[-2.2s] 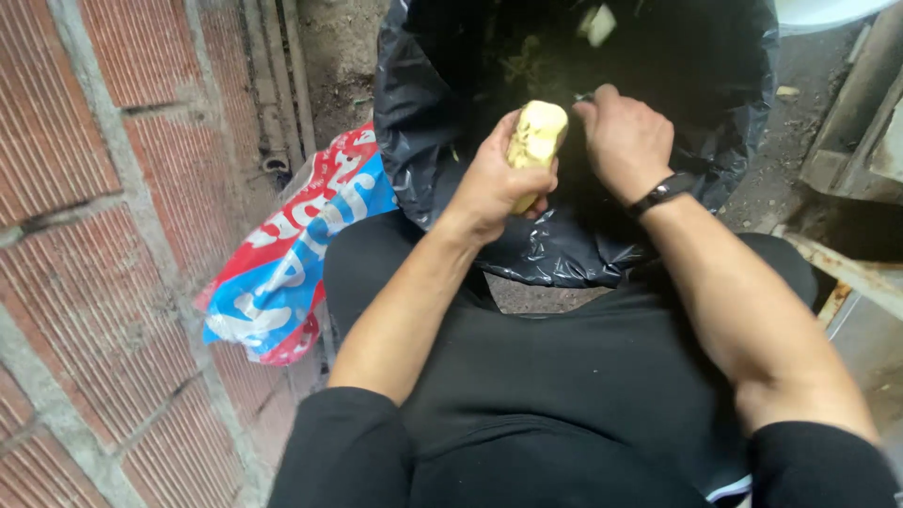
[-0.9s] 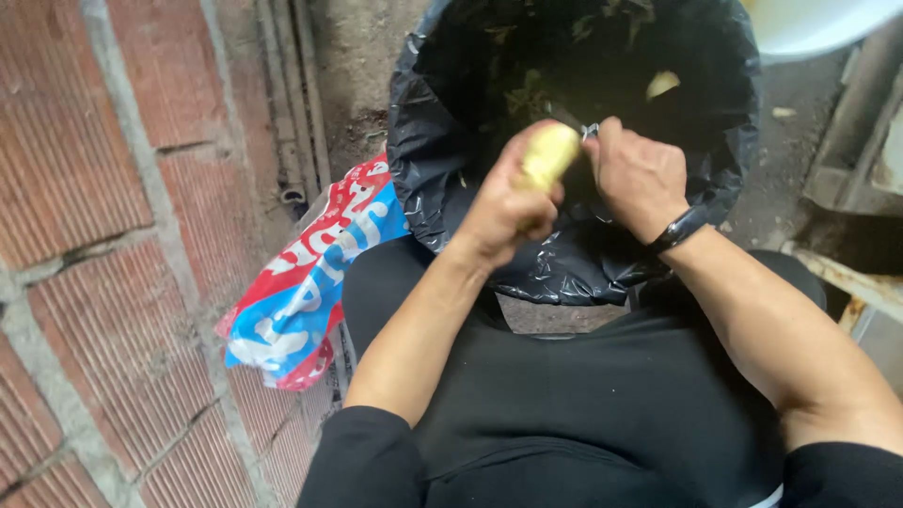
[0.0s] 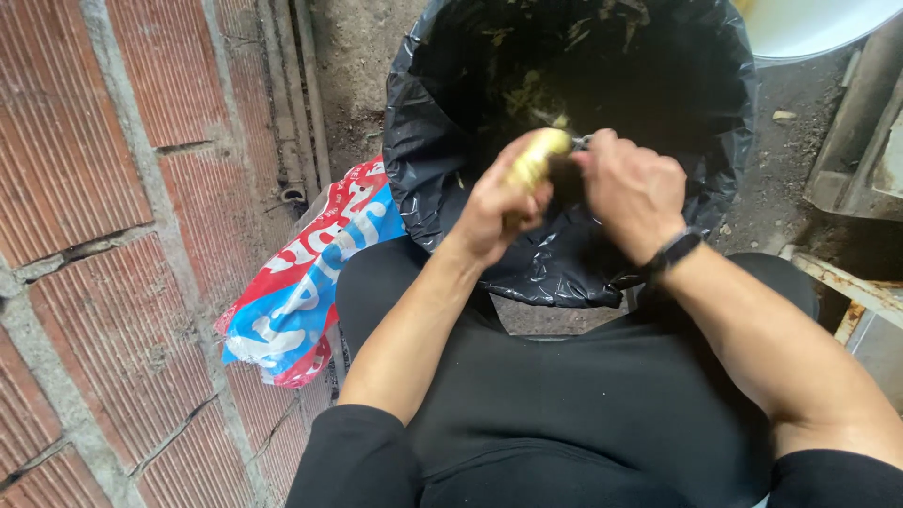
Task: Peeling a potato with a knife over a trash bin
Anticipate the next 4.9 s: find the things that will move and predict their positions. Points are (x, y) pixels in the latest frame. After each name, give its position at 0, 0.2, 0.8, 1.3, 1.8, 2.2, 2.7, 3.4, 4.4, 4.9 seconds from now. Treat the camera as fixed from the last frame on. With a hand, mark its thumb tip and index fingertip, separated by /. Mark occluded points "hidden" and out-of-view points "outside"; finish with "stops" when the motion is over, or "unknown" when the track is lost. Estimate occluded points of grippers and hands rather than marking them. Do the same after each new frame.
yellow potato: (535, 161) (526, 146) (527, 146) (525, 153) (530, 146) (524, 144) (526, 157) (519, 144) (532, 132) (531, 142)
metal peeler knife: (578, 143) (596, 112) (549, 180) (551, 152) (553, 163) (572, 135) (552, 165) (575, 137) (572, 135) (577, 113)
left hand: (532, 202)/(537, 126) (525, 190)/(528, 106) (545, 199)/(523, 102) (537, 191)/(521, 131) (544, 196)/(527, 114) (535, 189)/(521, 116) (537, 201)/(524, 127) (541, 176)/(518, 118) (538, 186)/(538, 123) (529, 162)/(539, 132)
right hand: (585, 154)/(608, 155) (605, 133)/(627, 140) (562, 196)/(579, 186) (561, 169)/(583, 156) (563, 186)/(582, 175) (567, 149)/(600, 147) (558, 179)/(584, 173) (585, 154)/(588, 155) (560, 141)/(592, 148) (585, 132)/(594, 146)

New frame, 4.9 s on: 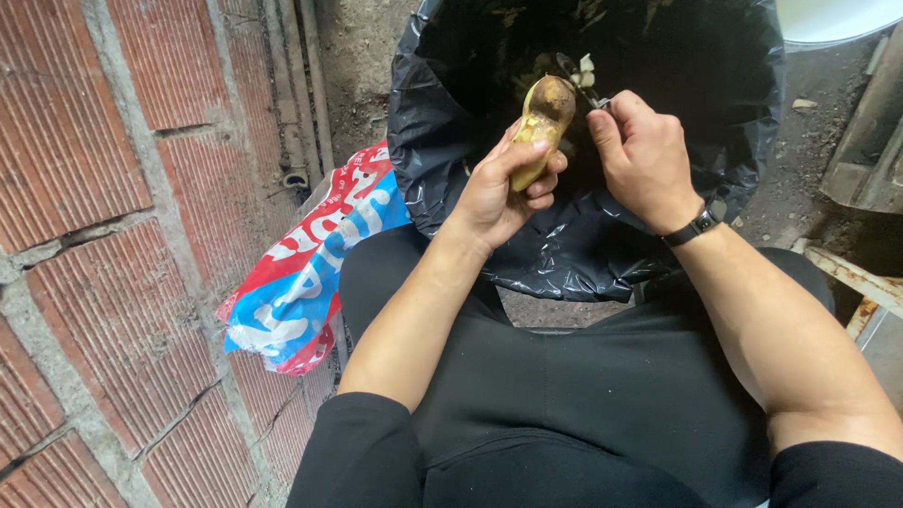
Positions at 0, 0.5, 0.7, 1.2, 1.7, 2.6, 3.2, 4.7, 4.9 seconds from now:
yellow potato: (540, 127) (536, 126) (538, 129) (531, 142) (529, 152) (522, 149) (524, 153) (534, 161) (530, 168)
metal peeler knife: (590, 96) (588, 101) (586, 103) (556, 149) (576, 122) (563, 156) (575, 148) (583, 157) (578, 159)
left hand: (538, 148)/(549, 116) (524, 126)/(546, 113) (549, 154)/(548, 115) (560, 166)/(540, 139) (551, 179)/(536, 149) (548, 180)/(541, 172) (551, 188)/(543, 174) (562, 195)/(542, 159) (548, 189)/(519, 166)
right hand: (598, 116)/(607, 132) (591, 118)/(602, 135) (590, 121)/(602, 131) (562, 170)/(580, 150) (579, 145)/(613, 150) (558, 170)/(585, 174) (583, 157)/(596, 170) (580, 169)/(607, 173) (579, 169)/(607, 181)

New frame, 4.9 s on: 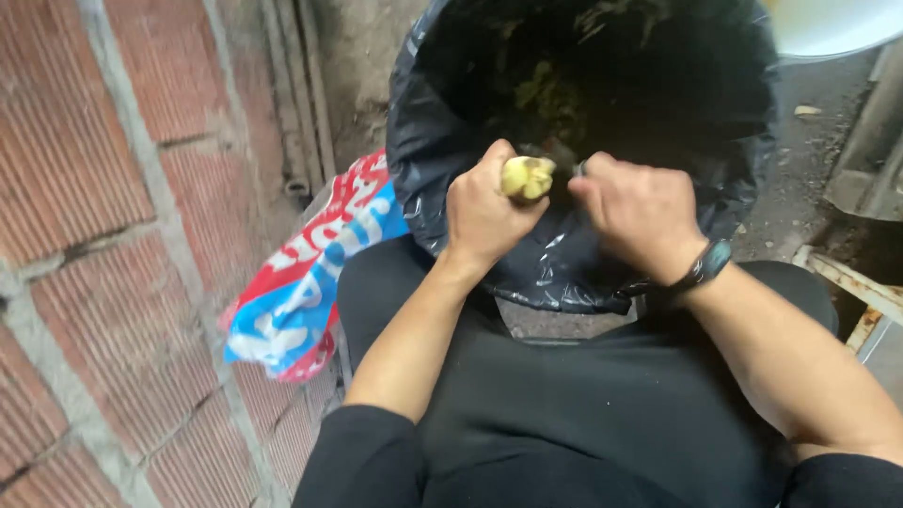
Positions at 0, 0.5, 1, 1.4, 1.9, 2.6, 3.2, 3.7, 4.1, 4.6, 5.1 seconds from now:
yellow potato: (526, 178) (523, 196) (526, 194) (519, 196) (534, 173) (552, 164) (555, 164) (554, 158) (543, 152) stops
metal peeler knife: (574, 168) (576, 166) (560, 203) (549, 221) (563, 189) (564, 189) (619, 134) (600, 155) (567, 166) (584, 147) (573, 171)
left hand: (544, 198)/(516, 175) (519, 192)/(508, 188) (513, 175)/(506, 189) (510, 173)/(503, 191) (529, 188)/(509, 170) (561, 207)/(550, 138) (565, 201)/(548, 172) (552, 201)/(543, 172) (546, 192)/(532, 167) (551, 188)/(535, 173) (576, 197)/(546, 173)
right hand: (574, 178)/(602, 190) (580, 186)/(612, 192) (554, 222)/(585, 221) (547, 236)/(583, 232) (554, 205)/(597, 205) (561, 210)/(593, 192) (617, 153)/(647, 164) (601, 166)/(633, 172) (560, 189)/(603, 179) (576, 160)/(612, 169) (573, 192)/(603, 186)

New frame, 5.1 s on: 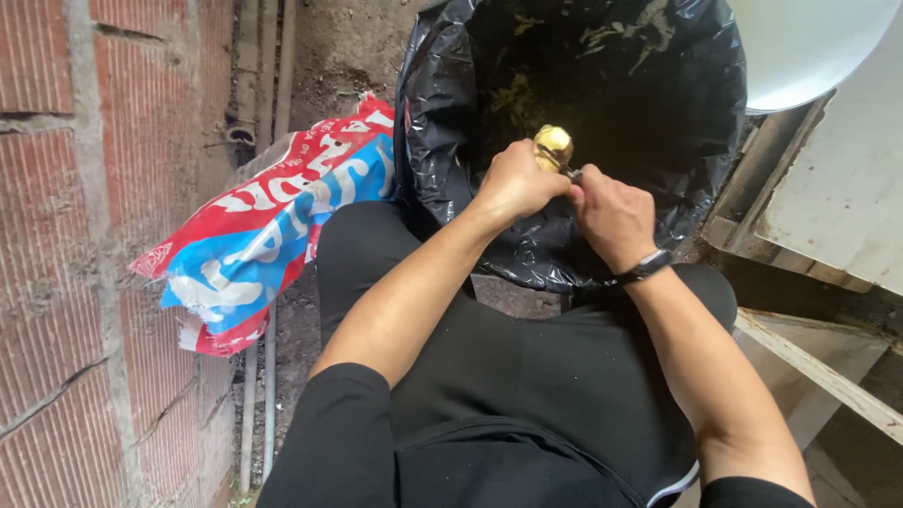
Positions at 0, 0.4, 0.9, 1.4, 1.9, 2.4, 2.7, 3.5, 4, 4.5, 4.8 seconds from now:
metal peeler knife: (567, 171) (560, 158) (565, 165) (561, 165) (614, 140) (569, 170) (571, 161) (590, 139) (570, 158) (608, 137) (566, 157)
left hand: (578, 191)/(543, 167) (570, 177)/(547, 179) (566, 173)/(544, 171) (567, 184)/(538, 179) (568, 195)/(549, 198) (575, 189)/(550, 176) (582, 177)/(552, 155) (582, 173)/(551, 164) (580, 174)/(549, 158) (576, 165)/(557, 169) (567, 176)/(540, 161)
right hand: (566, 189)/(589, 190) (564, 174)/(587, 159) (561, 186)/(588, 181) (568, 183)/(594, 160) (602, 150)/(632, 157) (569, 189)/(584, 189) (566, 181)/(569, 202) (591, 151)/(588, 148) (572, 169)/(577, 181) (603, 139)/(606, 163) (570, 169)/(584, 183)

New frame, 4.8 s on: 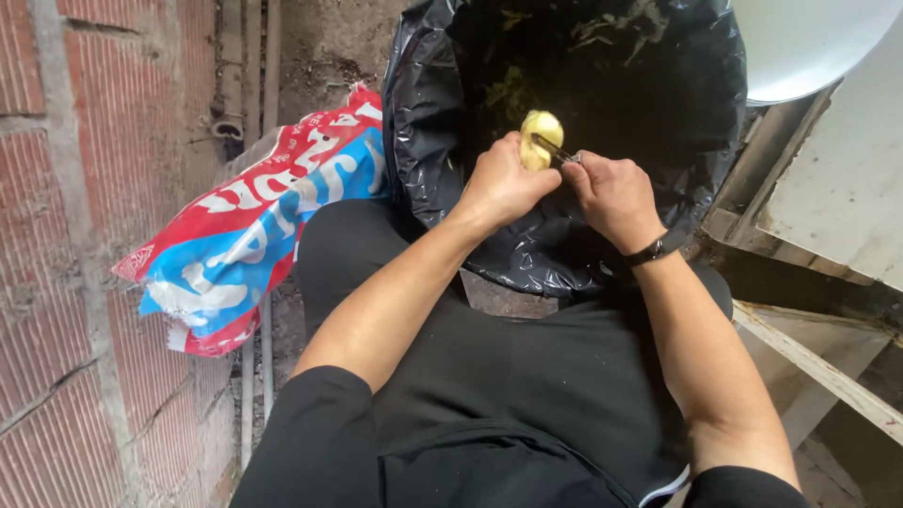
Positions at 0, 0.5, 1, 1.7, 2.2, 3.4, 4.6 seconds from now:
yellow potato: (540, 140) (544, 133) (555, 155) (544, 143) (540, 150) (539, 161) (545, 172)
metal peeler knife: (563, 155) (580, 164) (611, 103) (578, 158) (566, 162) (586, 141) (593, 148)
left hand: (564, 177)/(536, 160) (554, 172)/(548, 154) (556, 203)/(553, 182) (567, 178)/(551, 125) (563, 185)/(545, 158) (564, 205)/(547, 180) (548, 212)/(563, 165)
right hand: (567, 168)/(582, 182) (578, 167)/(578, 190) (619, 120)/(614, 154) (569, 175)/(574, 150) (567, 180)/(586, 161) (584, 160)/(612, 163) (586, 165)/(614, 174)

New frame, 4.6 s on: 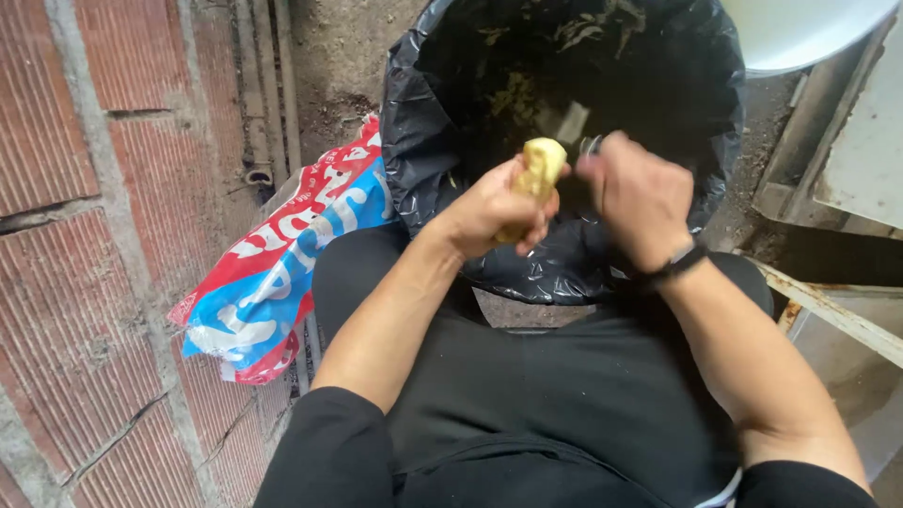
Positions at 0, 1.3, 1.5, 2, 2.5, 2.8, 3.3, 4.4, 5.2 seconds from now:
yellow potato: (535, 178) (556, 154) (530, 166) (521, 166) (530, 176) (532, 171) (536, 173) (532, 167) (522, 162)
metal peeler knife: (586, 145) (614, 90) (608, 96) (594, 141) (581, 158) (596, 154) (577, 177) (592, 141) (590, 143)
left hand: (542, 216)/(554, 168) (553, 192)/(548, 157) (556, 191)/(555, 136) (559, 176)/(544, 151) (547, 179)/(540, 161) (545, 161)/(526, 154) (538, 161)/(524, 155) (517, 179)/(515, 148) (546, 193)/(525, 142)
right hand: (580, 163)/(613, 167) (617, 109)/(609, 139) (613, 114)/(602, 137) (603, 169)/(598, 141) (575, 174)/(588, 167) (594, 178)/(608, 167) (574, 201)/(591, 187) (585, 160)/(621, 163) (592, 161)/(600, 167)

